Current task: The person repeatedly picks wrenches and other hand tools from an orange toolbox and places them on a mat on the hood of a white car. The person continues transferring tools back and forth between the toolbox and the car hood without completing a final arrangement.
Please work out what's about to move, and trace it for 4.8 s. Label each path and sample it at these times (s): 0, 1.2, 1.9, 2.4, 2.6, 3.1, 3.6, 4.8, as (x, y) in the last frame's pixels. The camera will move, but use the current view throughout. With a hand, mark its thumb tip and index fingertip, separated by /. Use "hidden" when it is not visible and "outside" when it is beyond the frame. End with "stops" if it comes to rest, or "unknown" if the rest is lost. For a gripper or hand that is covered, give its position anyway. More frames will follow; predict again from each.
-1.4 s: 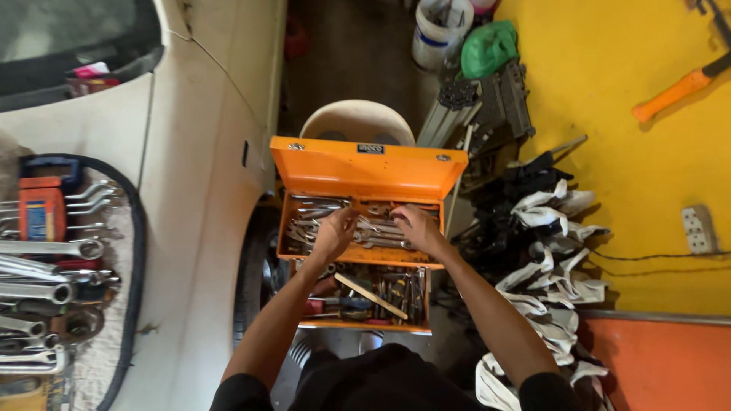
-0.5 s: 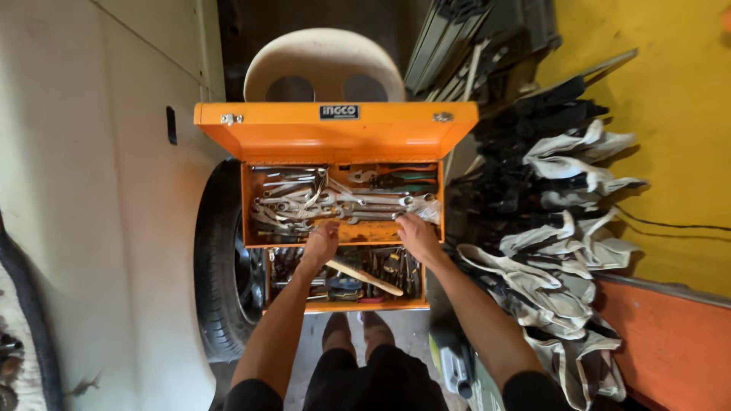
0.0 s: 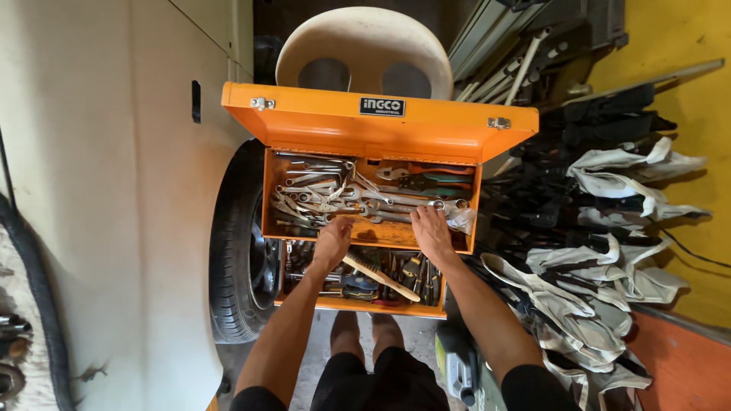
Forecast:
silver combination wrench: (392, 216) (349, 198) (211, 238) (62, 299) (28, 330) outside outside hidden
left hand: (347, 227)/(351, 221) (333, 216)/(343, 209) (149, 300)/(176, 271) outside/(3, 354) outside outside outside (74, 366)/(100, 326)
right hand: (419, 223)/(417, 215) (400, 252)/(396, 245) (269, 302)/(272, 298) (74, 334)/(83, 326) (26, 396)/(36, 373) outside outside (118, 358)/(89, 344)

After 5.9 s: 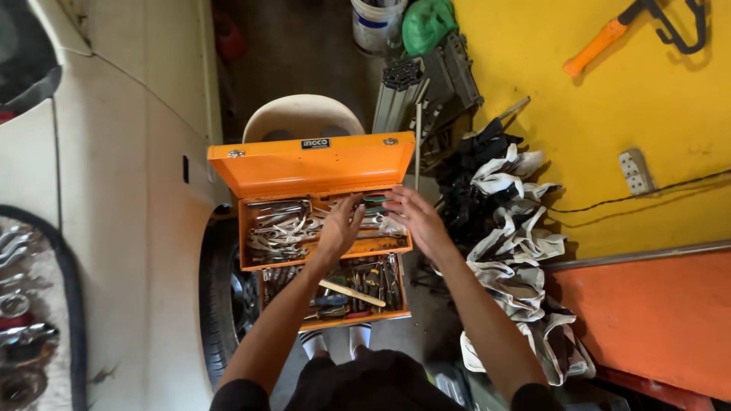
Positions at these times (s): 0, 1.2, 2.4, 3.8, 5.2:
small clear plastic bag of parts: (392, 226) hidden (152, 314) outside outside
left hand: (362, 208)/(359, 196) (349, 240)/(345, 231) (167, 309)/(165, 291) outside (219, 237)/(206, 218)
right hand: (404, 198)/(394, 190) (374, 242)/(367, 220) (184, 288)/(179, 277) outside (295, 238)/(292, 208)

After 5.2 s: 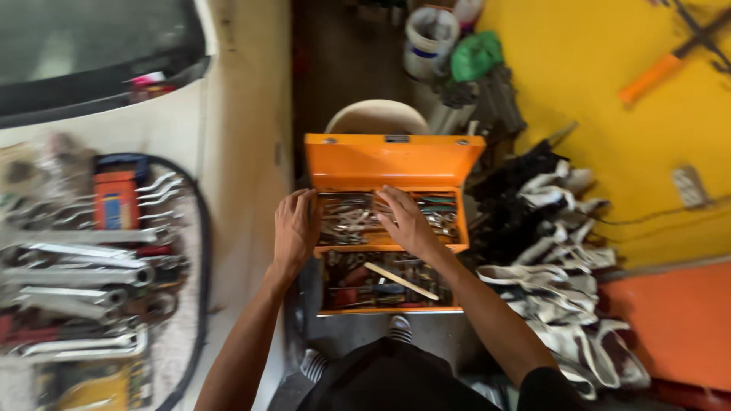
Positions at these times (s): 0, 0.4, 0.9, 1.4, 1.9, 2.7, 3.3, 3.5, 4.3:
silver combination wrench: hidden (399, 237) (399, 237) (399, 237) (399, 237) (389, 219) (368, 211) (358, 210) (230, 263)
left hand: (319, 208)/(312, 191) (368, 217)/(362, 202) (384, 225)/(382, 214) (386, 232)/(389, 228) (385, 235)/(386, 229) (385, 237)/(382, 238) (365, 208)/(367, 210) (354, 205)/(358, 205) (193, 264)/(206, 264)
right hand: (379, 216)/(378, 191) (437, 221)/(438, 202) (455, 220)/(457, 204) (433, 230)/(431, 223) (420, 237)/(414, 230) (409, 223)/(410, 222) (407, 236)/(403, 236) (400, 235)/(399, 239) (270, 280)/(263, 267)

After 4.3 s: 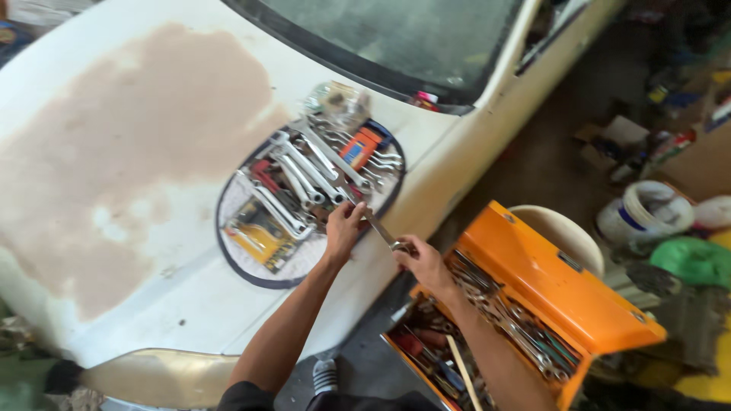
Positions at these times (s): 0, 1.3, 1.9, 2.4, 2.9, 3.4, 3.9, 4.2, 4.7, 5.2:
silver combination wrench: (375, 224) (316, 183) hidden hidden hidden hidden hidden hidden hidden hidden
left hand: (362, 204)/(365, 211) (315, 186)/(313, 175) (376, 188)/(377, 172) (477, 245)/(483, 231) (511, 280)/(515, 275) (479, 313)/(484, 307) (469, 315)/(471, 306) (472, 305)/(479, 300) (481, 317)/(484, 309) (486, 303)/(486, 294)
right hand: (395, 253)/(395, 243) (330, 182)/(334, 174) (416, 207)/(428, 191) (542, 293)/(550, 285) (565, 332)/(567, 325) (528, 355)/(529, 348) (508, 357)/(512, 353) (512, 354)/(517, 350) (519, 360)/(523, 357) (542, 357)/(531, 355)

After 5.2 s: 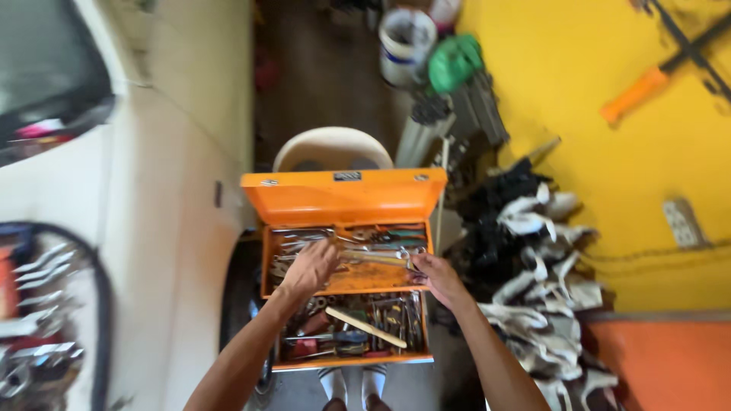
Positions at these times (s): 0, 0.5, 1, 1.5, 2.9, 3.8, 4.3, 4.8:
long silver combination wrench: (375, 256) (295, 235) (235, 265) (122, 330) (32, 313) hidden hidden hidden
left hand: (340, 263)/(335, 254) (288, 244)/(299, 237) (212, 287)/(228, 280) (52, 368)/(78, 348) outside (187, 252)/(190, 221) (315, 253)/(323, 235) (328, 242)/(335, 215)
right hand: (419, 259)/(412, 264) (342, 261)/(338, 260) (259, 339)/(264, 338) (125, 367)/(129, 349) outside (171, 263)/(184, 229) (320, 227)/(318, 201) (341, 233)/(334, 227)

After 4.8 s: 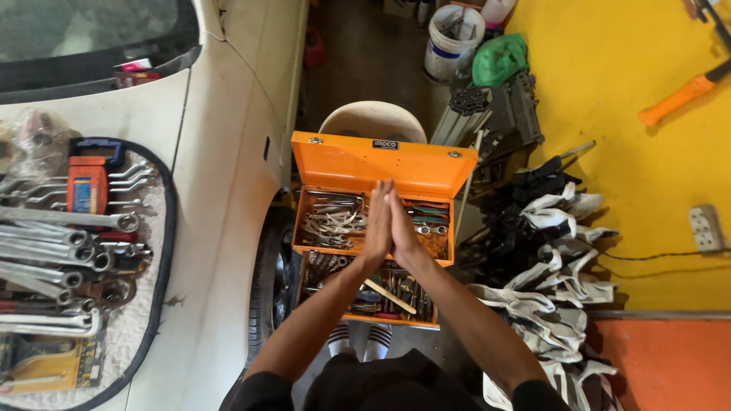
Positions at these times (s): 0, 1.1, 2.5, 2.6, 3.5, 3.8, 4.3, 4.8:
large silver combination wrench: hidden (389, 219) (379, 221) (374, 220) (176, 236) (69, 256) (50, 211) (78, 203)
left hand: (385, 198)/(390, 177) (352, 230)/(354, 225) (355, 219)/(354, 213) (351, 212)/(357, 211) (190, 230)/(204, 224) (100, 253)/(118, 255) (49, 274)/(50, 262) (91, 254)/(78, 240)
right hand: (394, 193)/(382, 191) (420, 237)/(420, 234) (422, 230)/(415, 228) (412, 227)/(406, 226) (216, 257)/(203, 237) (119, 279)/(89, 269) (100, 222)/(84, 210) (123, 211)/(107, 200)

